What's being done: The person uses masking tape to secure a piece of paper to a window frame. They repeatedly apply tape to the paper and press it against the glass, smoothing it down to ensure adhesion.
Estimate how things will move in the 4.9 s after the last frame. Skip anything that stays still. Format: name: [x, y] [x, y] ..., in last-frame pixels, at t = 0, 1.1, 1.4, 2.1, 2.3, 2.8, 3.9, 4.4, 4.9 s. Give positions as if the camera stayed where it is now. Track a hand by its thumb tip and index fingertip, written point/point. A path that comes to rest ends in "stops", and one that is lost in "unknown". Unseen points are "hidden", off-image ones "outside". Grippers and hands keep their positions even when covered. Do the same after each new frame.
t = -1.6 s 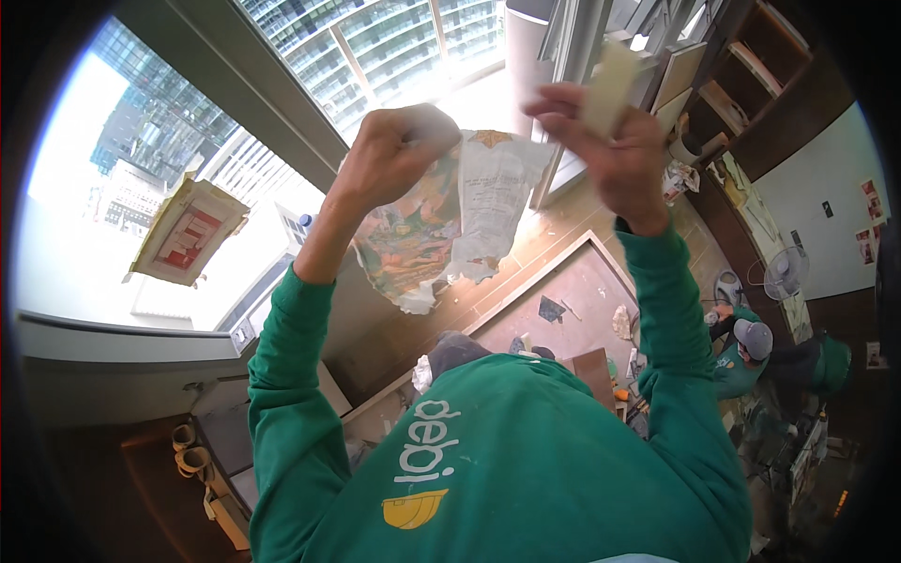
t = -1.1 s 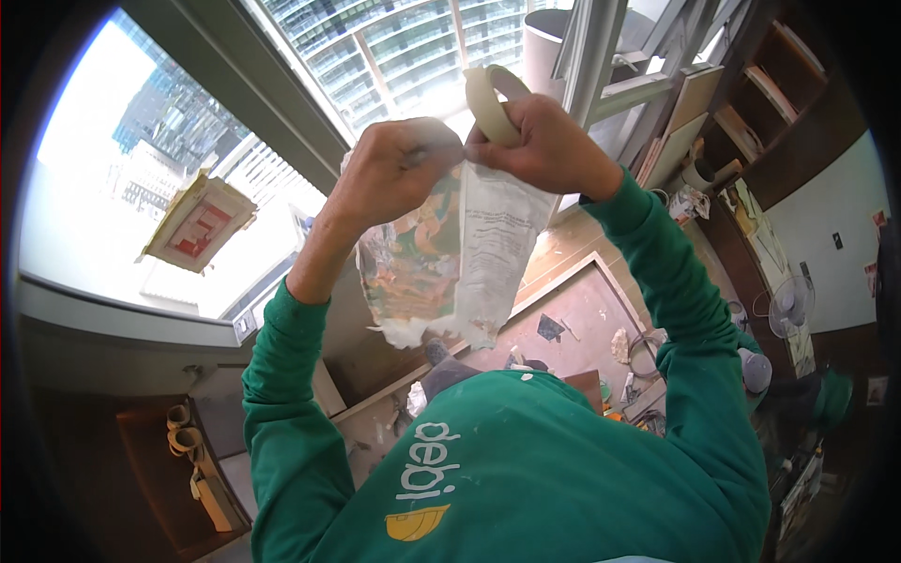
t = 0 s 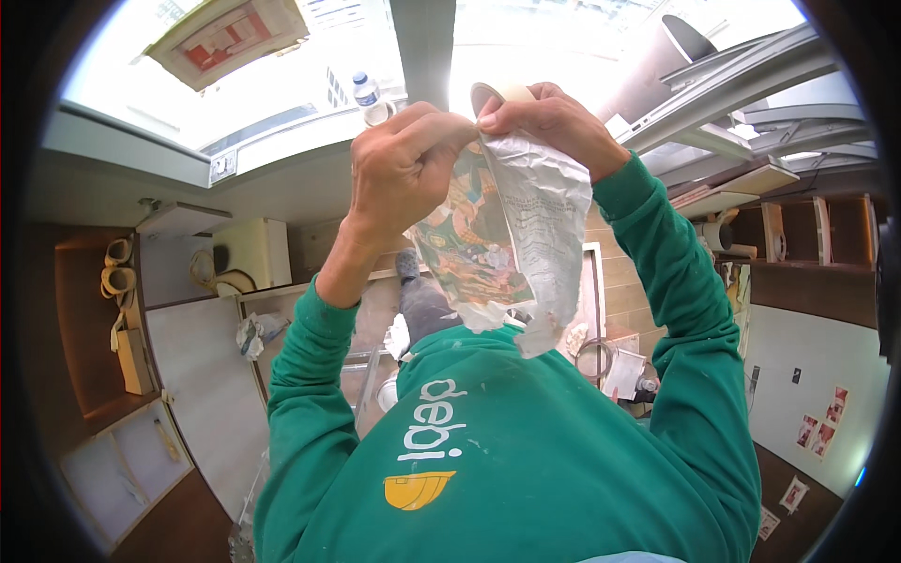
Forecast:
roll of masking tape: [501, 99] [570, 86] [636, 78] [758, 114] [795, 134] [806, 227] [806, 335] [714, 367] [727, 469]
colourful printed paper piece: [472, 239] [450, 130] [495, 104] [545, 118] [589, 90] [640, 66] [700, 138] [672, 188] [729, 303]
white paper strip with printed text: [545, 232] [517, 123] [567, 101] [670, 124] [714, 149] [736, 173] [760, 257] [721, 283] [736, 403]
left hand: [460, 131]/[470, 129] [445, 112]/[439, 107] [477, 87]/[476, 79] [506, 134]/[494, 98] [506, 63]/[500, 40] outside [671, 58]/[673, 76] [671, 137]/[669, 144] [775, 247]/[744, 252]
right hand: [490, 125]/[484, 131] [533, 95]/[532, 104] [594, 77]/[589, 82] [729, 84]/[710, 89] [776, 111]/[764, 97] [791, 186]/[776, 181] [817, 292]/[795, 289] [717, 320]/[705, 316] [743, 440]/[734, 427]

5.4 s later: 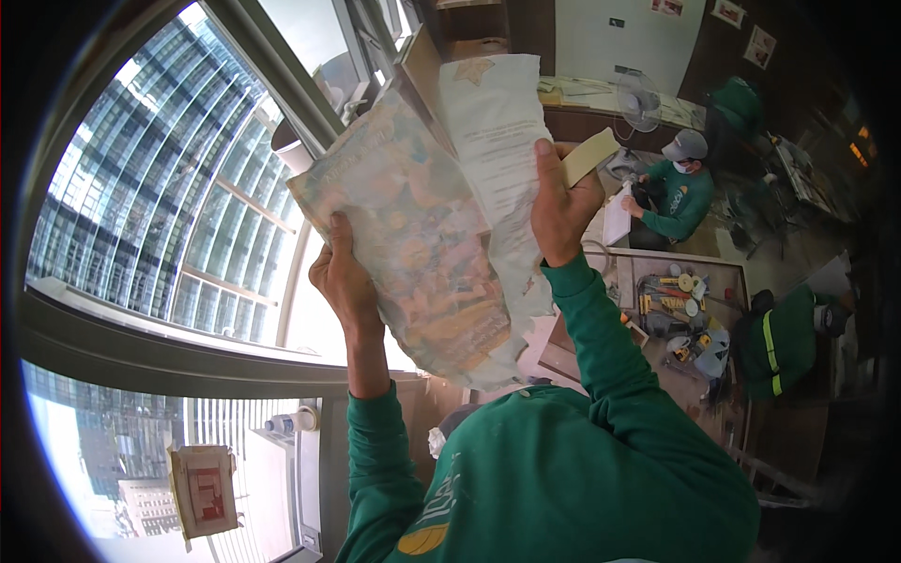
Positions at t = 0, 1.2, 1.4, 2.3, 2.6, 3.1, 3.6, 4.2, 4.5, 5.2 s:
roll of masking tape: [588, 156] [563, 135] [554, 121] [546, 165] [529, 153] [521, 196] [493, 212] [495, 202] [500, 194] [511, 176]
colourful printed paper piece: [408, 239] [402, 253] [399, 246] [380, 265] [374, 269] [382, 272] [361, 272] [365, 263] [366, 271] [367, 283]
white paper strip with printed text: [504, 169] [500, 166] [498, 163] [484, 183] [474, 182] [472, 182] [444, 197] [434, 199] [444, 193] [456, 178]
left hand: [335, 213]/[366, 219] [328, 237]/[350, 237] [356, 265]/[366, 246] [351, 261]/[361, 256] [343, 271]/[354, 265] [352, 284]/[366, 273] [353, 295]/[358, 293] [362, 289]/[369, 288] [365, 292]/[370, 292] [352, 305]/[362, 308]
right hand: [545, 145]/[541, 156] [522, 137]/[536, 158] [512, 122]/[520, 139] [498, 175]/[508, 180] [492, 165]/[501, 166] [485, 215]/[486, 210] [454, 244]/[458, 236] [454, 216]/[469, 219] [461, 205]/[476, 211] [472, 188]/[486, 185]

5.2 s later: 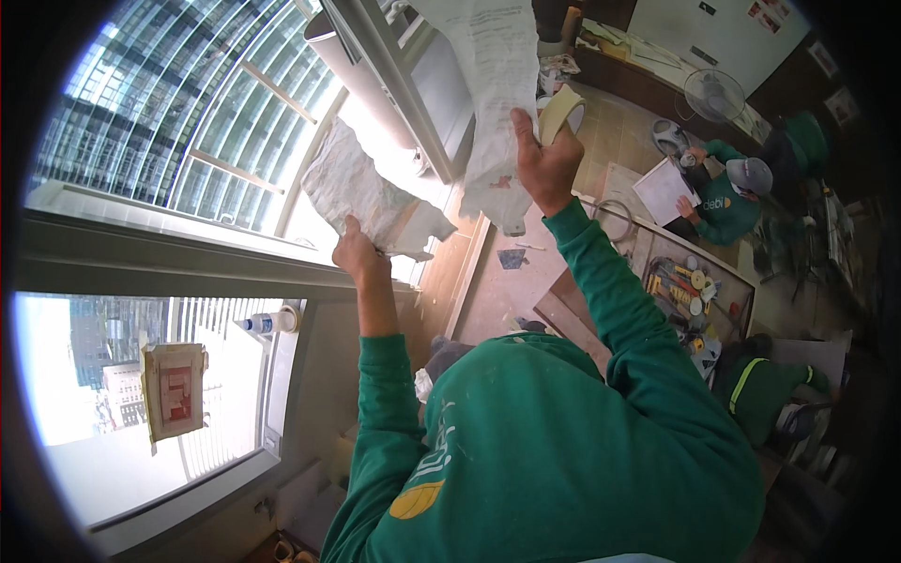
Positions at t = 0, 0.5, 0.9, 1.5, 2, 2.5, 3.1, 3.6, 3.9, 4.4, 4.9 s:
roll of masking tape: [562, 114] [659, 114] [611, 148] [535, 204] [521, 215] [451, 202] [418, 214] [486, 200] [486, 174] [418, 119] [370, 57]
colourful printed paper piece: [369, 194] [512, 220] [526, 281] [554, 448] stops
white paper strip with printed text: [497, 99] [608, 81] [535, 161] [479, 193] [399, 193] [427, 257] [369, 255] [287, 198] [211, 125] outside hidden
left hand: [350, 213]/[361, 217] [441, 264]/[463, 254] [611, 467]/[626, 472] [424, 206]/[439, 203] [366, 179]/[373, 173] [407, 262]/[404, 251] [351, 276]/[356, 273] [247, 196]/[242, 184] [164, 139]/[168, 133] unknown
right hand: [514, 114]/[529, 115] [621, 110]/[633, 113] [557, 183]/[567, 176] [500, 217]/[505, 210] [494, 235]/[500, 235] [421, 236]/[428, 230] [384, 237]/[390, 241] [459, 197]/[455, 200] [460, 169]/[461, 169] [392, 123]/[392, 125] [348, 66]/[347, 70]

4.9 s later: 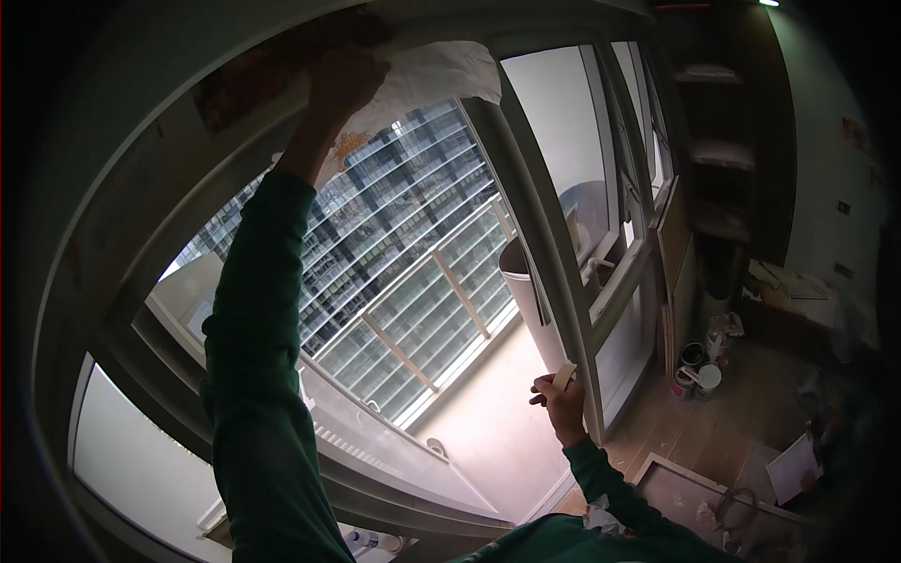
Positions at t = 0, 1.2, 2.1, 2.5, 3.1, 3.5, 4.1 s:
roll of masking tape: [565, 377] [564, 327] [445, 394] [383, 486] [365, 516] [374, 511] [365, 517]
white paper strip with printed text: [408, 87] [429, 108] [411, 455] [335, 512] [345, 546] outside outside
left hand: [383, 65]/[375, 71] [422, 87]/[406, 94] [386, 452]/[382, 446] [301, 537]/[311, 520] [337, 559]/[335, 550] [334, 562]/[335, 554] [330, 562]/[323, 559]
right hand: [540, 382]/[538, 383] [543, 334]/[540, 337] [431, 425]/[437, 423] [370, 501]/[376, 503] [354, 533]/[358, 532] [369, 531]/[366, 528] [356, 543]/[357, 533]

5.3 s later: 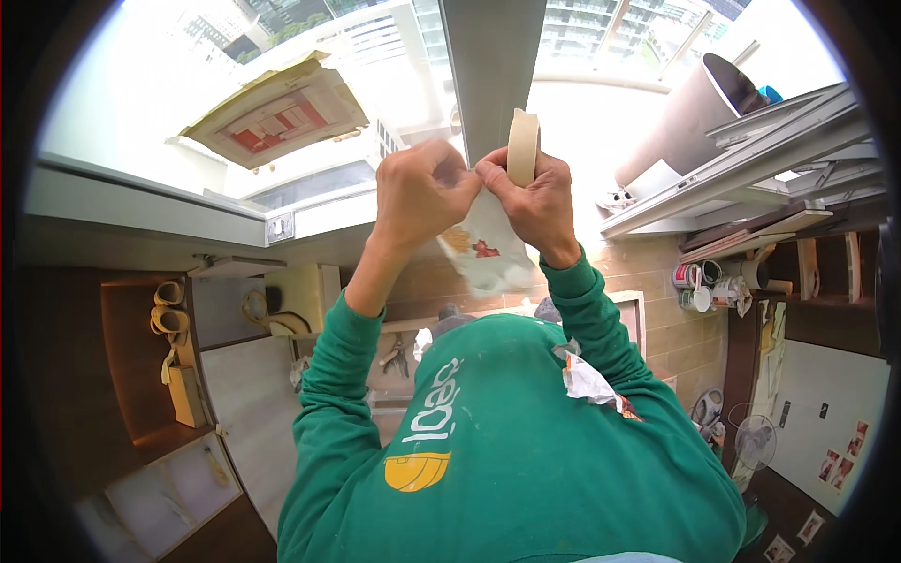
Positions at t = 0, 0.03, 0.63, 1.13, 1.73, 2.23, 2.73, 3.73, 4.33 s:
roll of masking tape: [524, 148] [525, 147] [543, 131] [512, 156] [506, 145] [503, 149] [614, 124] [508, 136] [495, 127]
white paper strip with printed text: [486, 242] [494, 241] [482, 223] [436, 187] [442, 179] [453, 208] [455, 190] [452, 203] [437, 201]
left hand: [460, 171]/[454, 172] [461, 174]/[452, 176] [448, 166]/[447, 165] [394, 129]/[401, 124] [426, 200]/[381, 156] [425, 177]/[421, 160] [438, 160]/[435, 158] [458, 154]/[460, 157] [427, 155]/[429, 169]
right hand: [482, 167]/[483, 168] [484, 167]/[485, 167] [505, 149]/[504, 153] [486, 184]/[477, 165] [480, 175]/[475, 157] [491, 191]/[488, 182] [536, 123]/[552, 90] [479, 161]/[480, 156] [463, 155]/[468, 148]

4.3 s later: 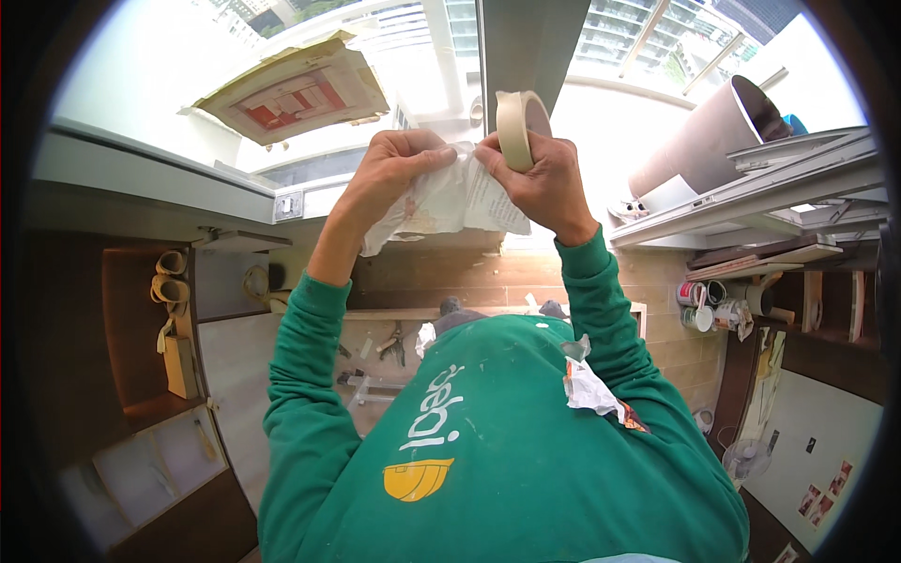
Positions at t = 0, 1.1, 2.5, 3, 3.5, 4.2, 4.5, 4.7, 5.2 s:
roll of masking tape: [521, 129] [570, 124] [575, 46] [597, 92] [543, 85] [550, 117] [567, 131] [569, 83] [568, 49]
white paper strip with printed text: [453, 200] [481, 184] [468, 19] [485, 37] [474, 14] [473, 5] outside outside outside
left hand: [447, 151]/[448, 165] [437, 122]/[441, 125] [423, 58]/[453, 36] [488, 44]/[506, 3] [486, 49]/[497, 34] [491, 50]/[529, 25] [501, 42]/outside [505, 30]/outside [516, 34]/outside
right hand: [485, 156]/[491, 148] [526, 153]/[537, 148] [518, 20]/[519, 32] [574, 124]/[553, 115] [505, 113]/[522, 116] [555, 96]/[554, 101] [582, 75]/[565, 81] [589, 11]/[568, 32] outside

